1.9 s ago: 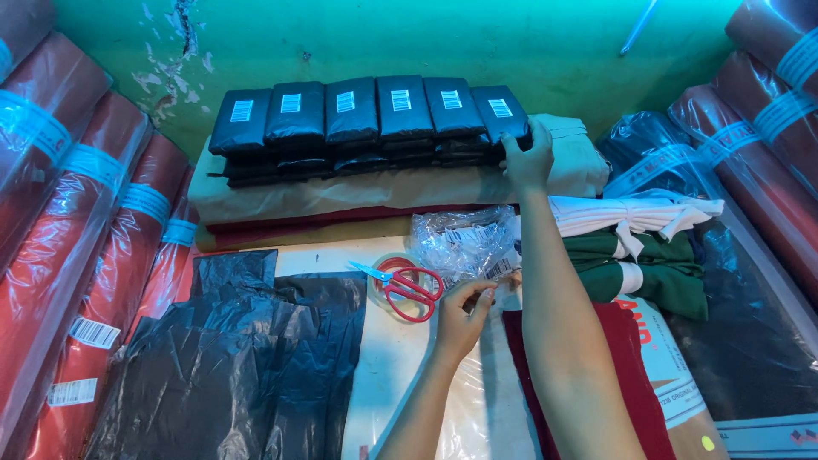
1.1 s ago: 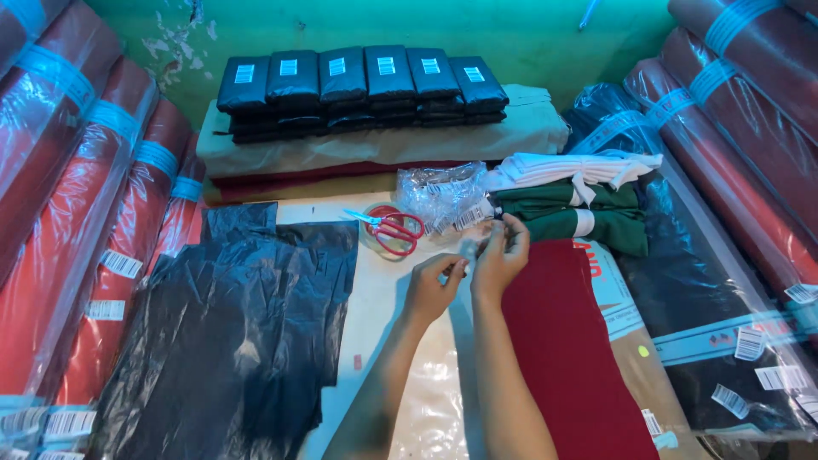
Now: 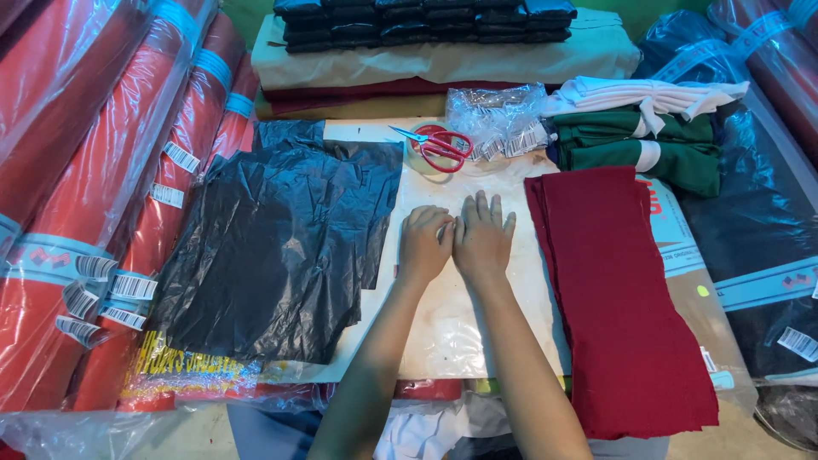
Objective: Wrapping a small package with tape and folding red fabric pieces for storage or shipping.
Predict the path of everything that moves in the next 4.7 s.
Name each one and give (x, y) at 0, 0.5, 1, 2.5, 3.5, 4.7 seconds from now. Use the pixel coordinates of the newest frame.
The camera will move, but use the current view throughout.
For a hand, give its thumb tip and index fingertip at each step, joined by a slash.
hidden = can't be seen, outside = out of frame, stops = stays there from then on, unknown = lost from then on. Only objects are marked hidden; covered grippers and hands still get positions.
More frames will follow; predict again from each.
dark red fabric strip: (622, 296) (622, 296) (622, 296) (622, 296) (517, 280) (473, 266)
left hand: (451, 225)/(454, 222) (444, 217)/(451, 217) (444, 217)/(449, 217) (416, 232)/(421, 233) (390, 241)/(399, 239) (372, 212)/(374, 207)
right hand: (459, 219)/(466, 201) (465, 214)/(493, 193) (453, 219)/(479, 192) (503, 218)/(545, 209) (397, 254)/(391, 229) (431, 166)/(421, 173)

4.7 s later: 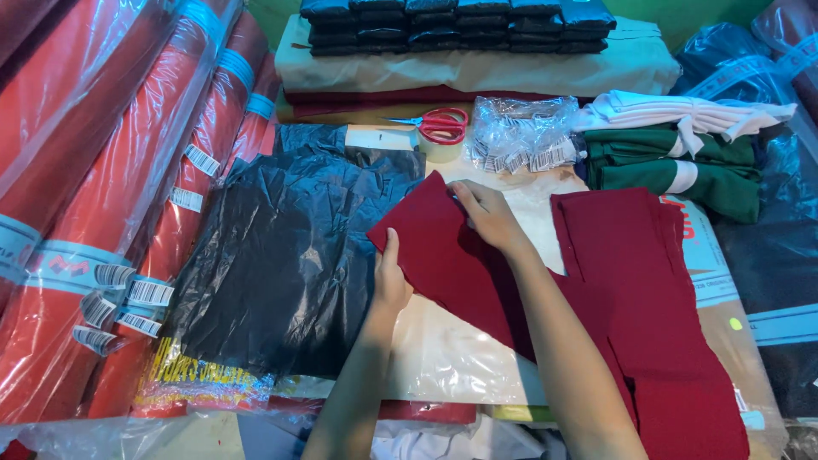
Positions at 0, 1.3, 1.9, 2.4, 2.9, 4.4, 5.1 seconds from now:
dark red fabric strip: (492, 284) (457, 297) (458, 287) (458, 295) (455, 281) (458, 261) (456, 252)
left hand: (393, 229)/(395, 222) (456, 231)/(456, 214) (502, 432)/(499, 355) (465, 297)/(472, 293) (510, 388)/(502, 351) (438, 313)/(442, 298) (450, 256)/(447, 260)
right hand: (457, 184)/(445, 189) (491, 267)/(500, 245) (498, 255)/(499, 239) (521, 244)/(492, 245) (512, 227)/(497, 231) (496, 297)/(494, 290) (506, 311)/(495, 298)

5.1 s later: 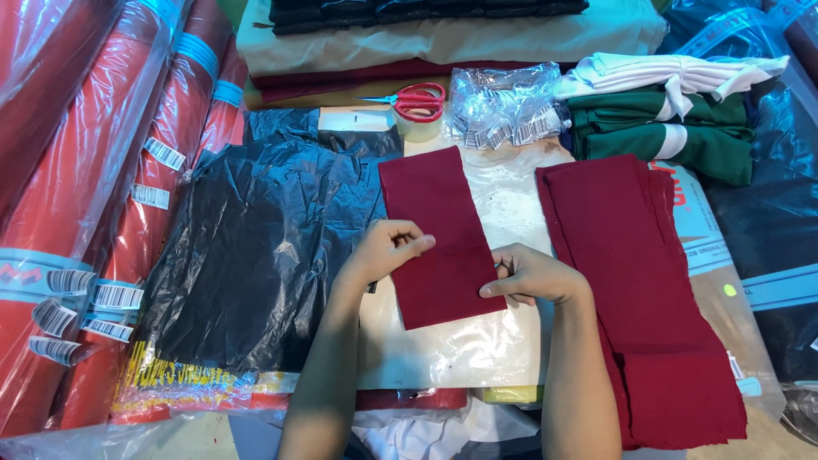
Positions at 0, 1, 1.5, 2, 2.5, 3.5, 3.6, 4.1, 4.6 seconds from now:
dark red fabric strip: (438, 238) (440, 241) (441, 244) (434, 228) (433, 236) (425, 219) (425, 217) (432, 214) (430, 210)
left hand: (429, 242)/(426, 247) (423, 234)/(423, 225) (421, 232)/(421, 224) (420, 227)/(424, 226) (416, 264)/(414, 255) (457, 305)/(435, 234) (450, 296)/(439, 238) (425, 264)/(429, 237) (412, 237)/(389, 179)
right hand: (490, 295)/(479, 282) (410, 310)/(407, 273) (412, 353)/(407, 287) (443, 303)/(432, 290) (468, 274)/(462, 241) (445, 245)/(442, 218) (447, 242)/(443, 215) (467, 251)/(464, 221) (466, 223)/(481, 190)

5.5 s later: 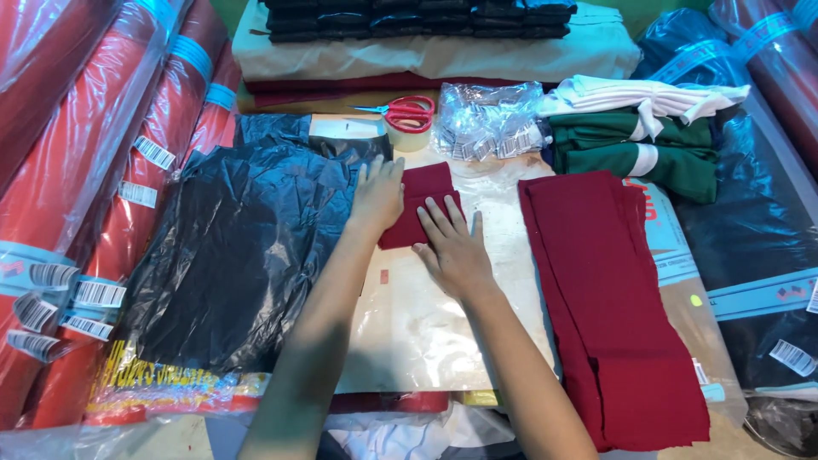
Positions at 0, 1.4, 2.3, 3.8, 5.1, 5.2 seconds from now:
dark red fabric strip: (421, 208) (451, 220) (438, 223) (437, 233) (428, 229) (430, 227)
left hand: (399, 186)/(402, 161) (428, 207)/(441, 222) (444, 238)/(436, 224) (413, 219)/(412, 214) (419, 232)/(405, 221) (418, 231)/(406, 218)
right hand: (416, 245)/(420, 212) (471, 216)/(474, 209) (437, 246)/(442, 224) (467, 215)/(464, 219) (450, 232)/(467, 191) (472, 219)/(491, 181)

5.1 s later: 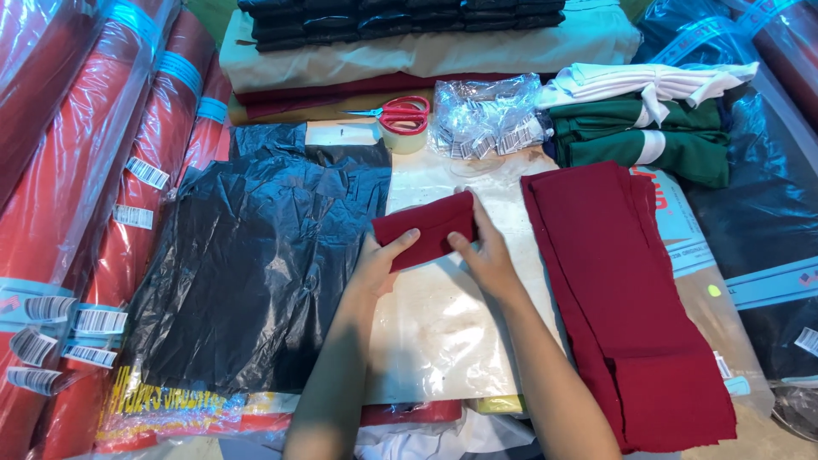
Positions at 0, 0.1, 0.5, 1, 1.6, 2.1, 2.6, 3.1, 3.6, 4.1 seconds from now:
dark red fabric strip: (426, 230) (427, 228) (424, 232) (429, 234) (435, 240) (402, 223) (443, 256) (434, 263) (437, 264) (427, 252)
left hand: (416, 234)/(402, 224) (416, 232)/(402, 220) (413, 231)/(402, 221) (407, 226)/(400, 224) (379, 210)/(405, 214) (384, 215)/(392, 207) (432, 241)/(444, 242) (436, 234)/(438, 244) (428, 230)/(437, 232) (412, 221)/(419, 223)
right hand: (448, 233)/(463, 189) (469, 218)/(487, 177) (445, 237)/(460, 189) (464, 221)/(464, 209) (456, 235)/(462, 227) (402, 270)/(406, 246) (457, 225)/(455, 224) (453, 230)/(444, 230) (456, 231)/(446, 227) (435, 240)/(431, 232)

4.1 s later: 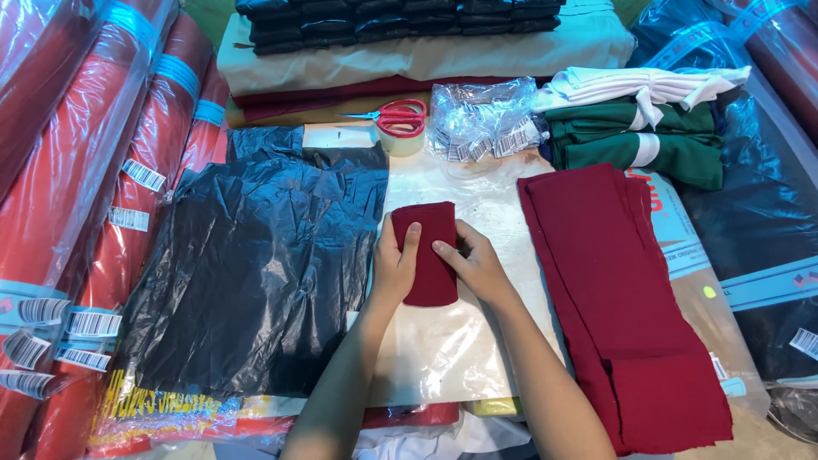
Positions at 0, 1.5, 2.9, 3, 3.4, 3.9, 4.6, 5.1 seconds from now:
dark red fabric strip: (426, 253) (414, 221) (441, 182) (441, 183) (445, 177) stops
black plastic sheet: (304, 270) (304, 270) (304, 270) (304, 270) (304, 270) (305, 274) (420, 250) (389, 244)
left hand: (411, 222)/(418, 224) (388, 217)/(389, 210) (414, 224)/(421, 225) (414, 226)/(423, 228) (383, 224)/(349, 206) (378, 223)/(380, 213) (446, 251)/(426, 224) (421, 240)/(405, 217)
right hand: (433, 241)/(429, 233) (449, 232)/(445, 213) (413, 201)/(421, 174) (428, 199)/(434, 171) (471, 202)/(482, 186) (460, 208)/(464, 195) (515, 203)/(518, 194) (502, 198)/(505, 189)

